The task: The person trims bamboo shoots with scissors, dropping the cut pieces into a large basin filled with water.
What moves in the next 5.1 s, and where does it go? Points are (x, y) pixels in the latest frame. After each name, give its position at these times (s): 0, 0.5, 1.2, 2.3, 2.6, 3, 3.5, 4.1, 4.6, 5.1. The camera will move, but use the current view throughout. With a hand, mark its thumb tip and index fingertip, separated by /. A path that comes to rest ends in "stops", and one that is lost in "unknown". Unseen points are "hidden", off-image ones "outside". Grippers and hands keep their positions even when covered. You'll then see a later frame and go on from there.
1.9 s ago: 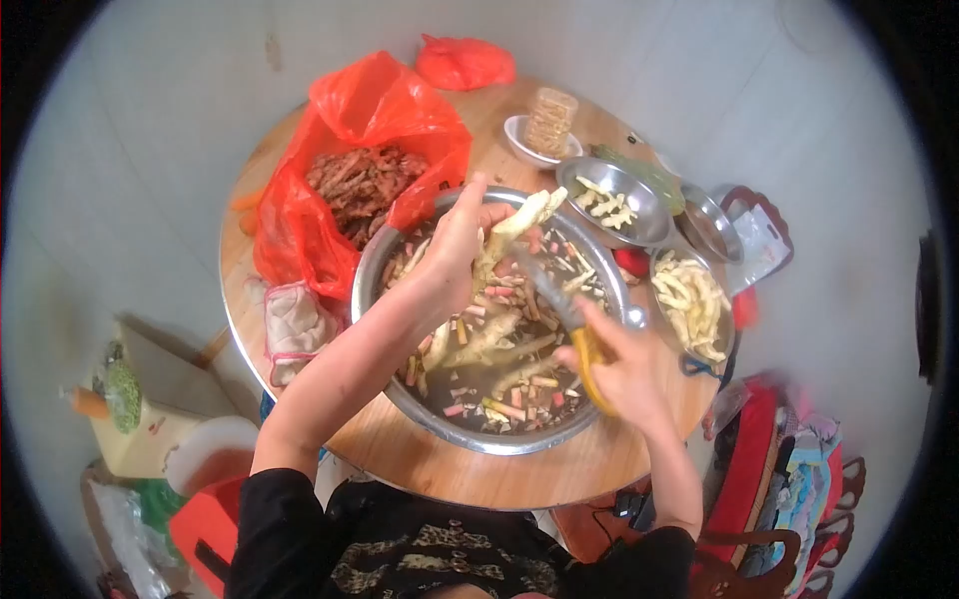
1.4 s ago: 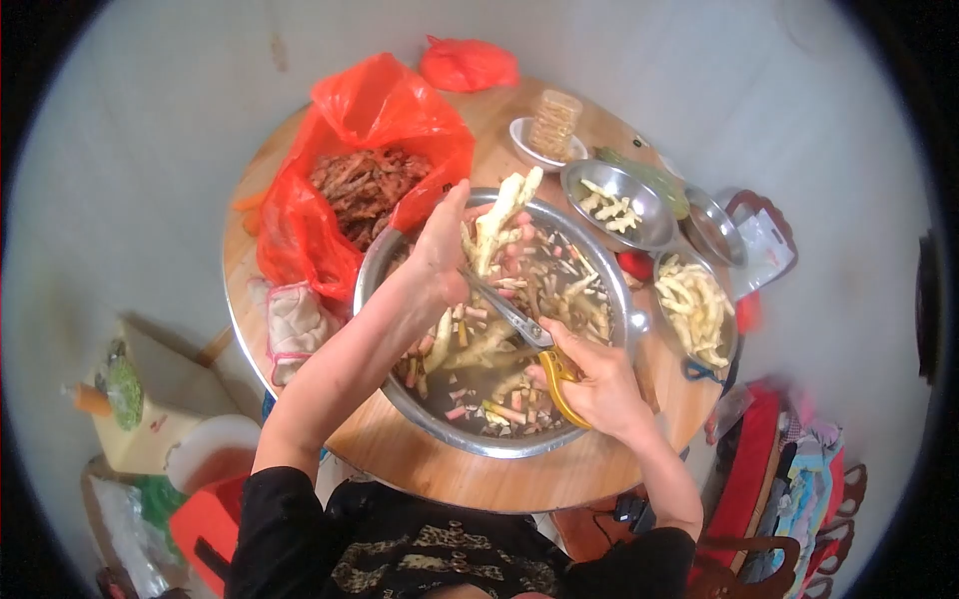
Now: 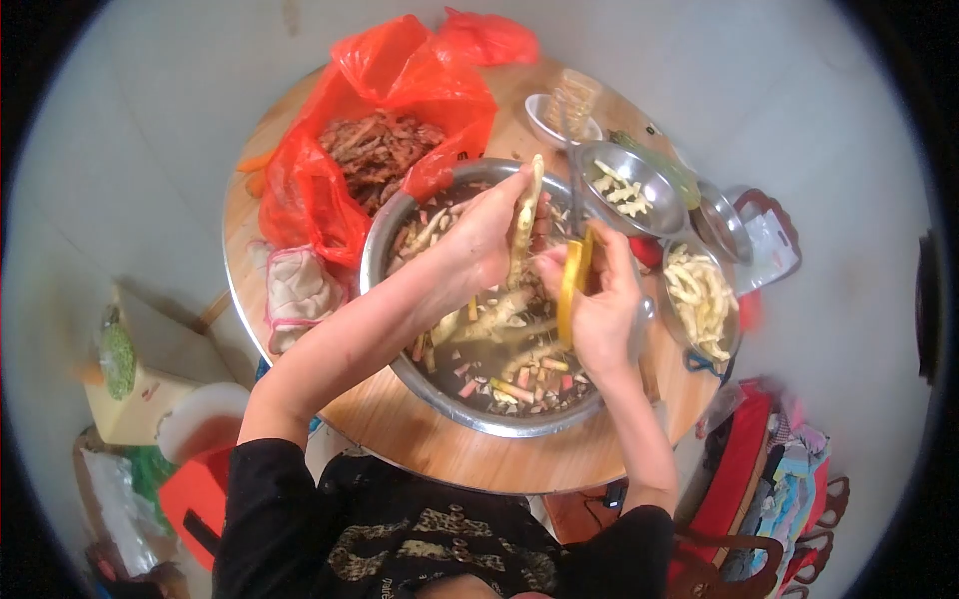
yellow-handled scissors: (575, 247) (574, 225) (577, 275) (569, 276) (573, 282) (569, 287) (538, 330) (578, 281) (546, 322) (574, 299)
long branched pale shoot: (526, 222) (528, 232) (524, 193) (511, 168) (508, 158) (513, 153) (519, 167) (519, 170) (520, 172) (535, 178)
left hand: (526, 170)/(546, 192) (538, 183)/(553, 210) (525, 160)/(546, 166) (506, 148)/(528, 150) (498, 141)/(519, 140) (512, 142)/(525, 129) (499, 124)/(532, 132) (510, 141)/(532, 148) (521, 159)/(529, 149) (541, 170)/(546, 146)
right hand: (539, 264)/(577, 224) (547, 247)/(578, 205) (561, 306)/(579, 240) (561, 306)/(580, 245) (555, 318)/(566, 260) (561, 315)/(577, 263) (528, 352)/(536, 298) (565, 308)/(580, 260) (546, 344)/(547, 295) (568, 327)/(574, 278)

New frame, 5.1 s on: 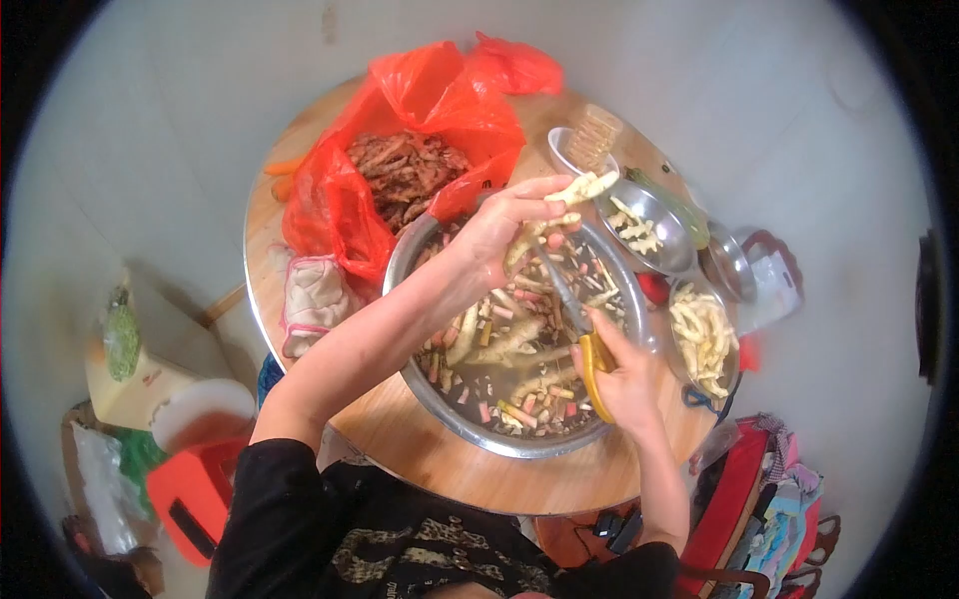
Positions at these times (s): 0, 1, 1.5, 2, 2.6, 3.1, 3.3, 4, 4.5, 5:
yellow-handled scissors: (584, 331) (585, 332) (596, 322) (569, 349) (626, 311) (614, 316) (622, 312) (647, 317) (633, 316) (630, 315)
long branched pale shoot: (557, 214) (554, 215) (558, 223) (560, 218) (550, 206) (569, 219) (566, 227) (581, 230) (599, 211) (593, 219)
left hand: (564, 207)/(570, 184) (551, 189)/(574, 177) (564, 207)/(585, 196) (560, 189)/(581, 186) (541, 192)/(562, 195) (564, 187)/(583, 236) (561, 186)/(587, 234) (567, 190)/(592, 237) (597, 235)/(600, 200) (599, 227)/(606, 198)
right hand: (577, 356)/(586, 310) (576, 355)/(583, 309) (593, 346)/(601, 305) (574, 377)/(576, 326) (614, 338)/(630, 294) (604, 340)/(617, 298) (608, 336)/(622, 295) (639, 338)/(658, 301) (616, 337)/(643, 302) (607, 337)/(647, 296)

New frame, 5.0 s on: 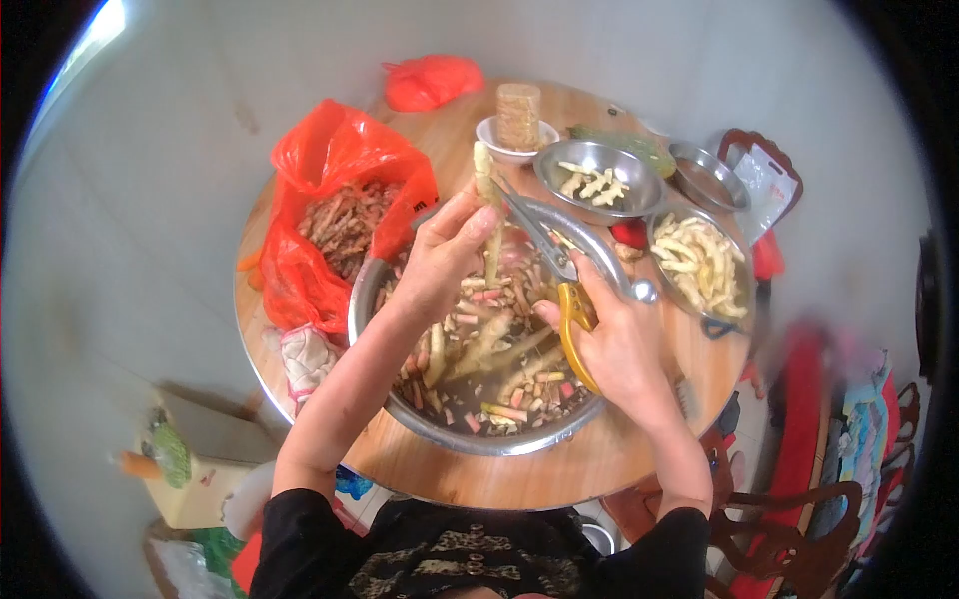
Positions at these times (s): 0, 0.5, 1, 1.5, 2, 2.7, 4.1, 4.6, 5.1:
yellow-handled scissors: (566, 279) (568, 287) (587, 212) (560, 180) (565, 191) (596, 279) (586, 268) (569, 291) (594, 284)
long branched pale shoot: (489, 202) (495, 210) (491, 220) (502, 231) (495, 234) (484, 239) (499, 228) (493, 212) (493, 212)
left hand: (490, 208)/(499, 175) (484, 204)/(505, 186) (480, 202)/(514, 208) (487, 211)/(525, 230) (471, 201)/(525, 226) (425, 181)/(509, 228) (475, 213)/(496, 211) (468, 202)/(486, 207) (469, 209)/(474, 211)
right hand: (548, 311)/(581, 251) (549, 313)/(553, 292) (560, 227)/(566, 213) (538, 213)/(555, 175) (541, 225)/(558, 188) (589, 313)/(584, 260) (578, 298)/(577, 253) (571, 309)/(576, 261) (585, 308)/(592, 264)

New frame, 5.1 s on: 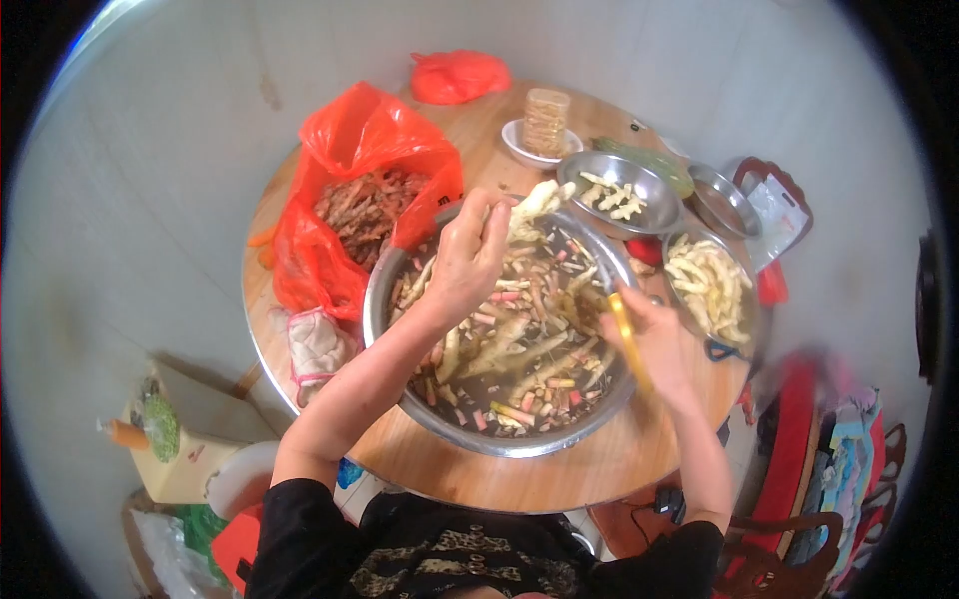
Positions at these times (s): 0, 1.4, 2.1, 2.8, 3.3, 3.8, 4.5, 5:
yellow-handled scissors: (614, 297) (597, 311) (612, 298) (613, 271) (621, 331) (612, 314) (650, 315) (646, 309)
long branched pale shoot: (526, 216) (537, 228) (514, 211) (516, 208) (552, 248) (531, 270) (519, 244) (506, 228)
left hand: (504, 210)/(507, 212) (512, 228)/(539, 238) (497, 219)/(525, 219) (498, 216)/(522, 223) (526, 222)/(540, 234) (524, 271)/(496, 263) (522, 265)/(511, 250) (495, 203)/(520, 226)
right hand: (604, 318)/(614, 276) (593, 345)/(576, 308) (600, 317)/(612, 271) (608, 283)/(629, 236) (617, 356)/(615, 306) (632, 341)/(629, 301) (668, 345)/(660, 283) (643, 362)/(652, 286)

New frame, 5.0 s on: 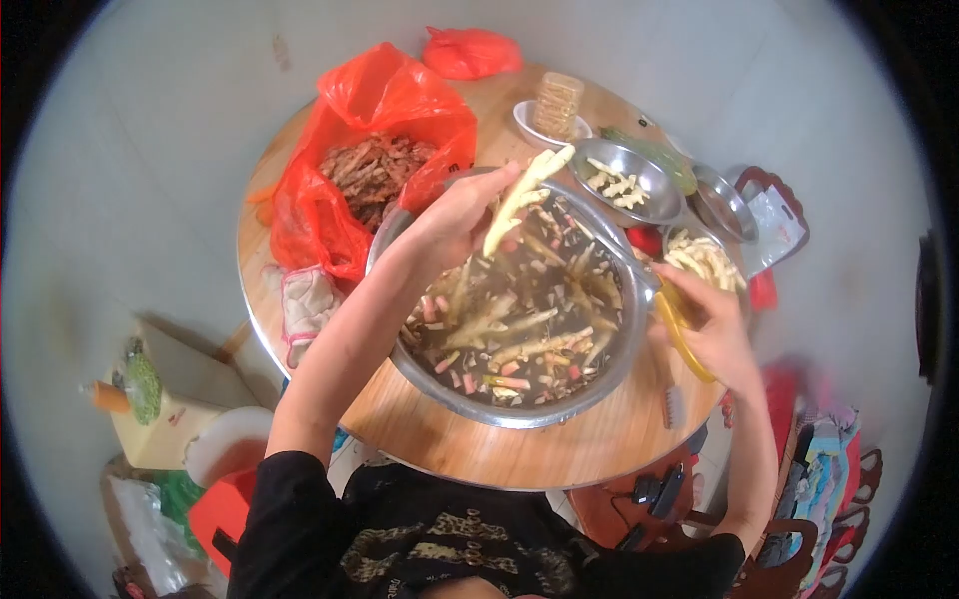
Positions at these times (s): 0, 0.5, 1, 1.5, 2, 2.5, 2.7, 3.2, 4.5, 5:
yellow-handled scissors: (653, 286) (621, 272) (628, 284) (634, 276) (611, 290) (605, 288) (600, 287) (590, 325) (605, 163) (685, 104)
long branched pale shoot: (520, 196) (545, 196) (536, 209) (538, 208) (540, 185) (537, 186) (538, 183) (532, 178) (554, 230) (651, 152)
left hand: (512, 170)/(534, 196) (537, 203)/(536, 209) (530, 178)/(542, 193) (534, 179)/(549, 198) (549, 210)/(552, 185) (540, 212)/(547, 186) (542, 212)/(548, 180) (531, 203)/(545, 176) (548, 247)/(554, 240) (487, 224)/(458, 227)
right hand: (647, 337)/(660, 265) (619, 305)/(629, 254) (620, 321)/(629, 260) (615, 305)/(635, 251) (605, 311)/(595, 289) (589, 321)/(601, 284) (586, 317)/(603, 275) (597, 362)/(597, 313) (589, 186)/(591, 171) (678, 118)/(688, 106)

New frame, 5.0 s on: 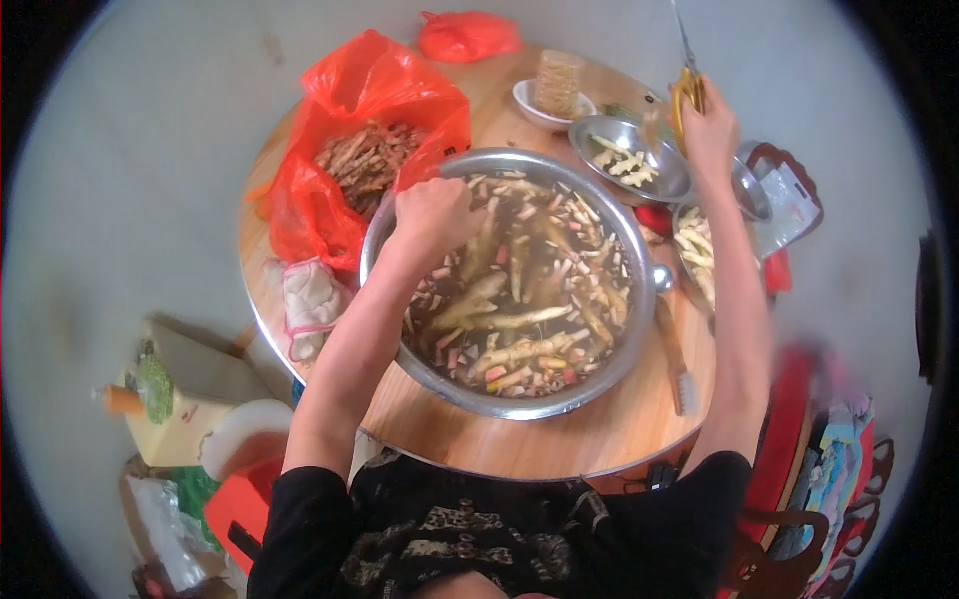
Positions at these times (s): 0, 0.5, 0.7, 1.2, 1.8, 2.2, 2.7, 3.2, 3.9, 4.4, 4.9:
yellow-handled scissors: (689, 75) (629, 146) (623, 190) (601, 270) (610, 276) (616, 232) (544, 164) (568, 238) (564, 253) (570, 248) (556, 280)
long branched pale shoot: (656, 127) (616, 155) stops
short pointed pale shoot: hidden (495, 189) (504, 169) (521, 202) (504, 194) (491, 194) (495, 199) (460, 177) (467, 189) stops
left hand: (484, 208)/(454, 213) (501, 213)/(477, 205) (509, 182)/(514, 180) (528, 198)/(544, 201) (520, 177)/(539, 192) (503, 173)/(517, 186) (511, 169)/(520, 179) (467, 130)/(501, 147) (477, 144)/(508, 155) (477, 145)/(508, 155) (480, 149)/(501, 163)
right hand: (682, 90)/(692, 77) (615, 164)/(617, 150) (602, 218)/(619, 186) (588, 313)/(608, 256) (597, 311)/(609, 267) (592, 261)/(605, 234) (533, 199)/(549, 163) (566, 273)/(573, 222) (570, 293)/(569, 237) (568, 283)/(573, 230) (555, 314)/(556, 263)

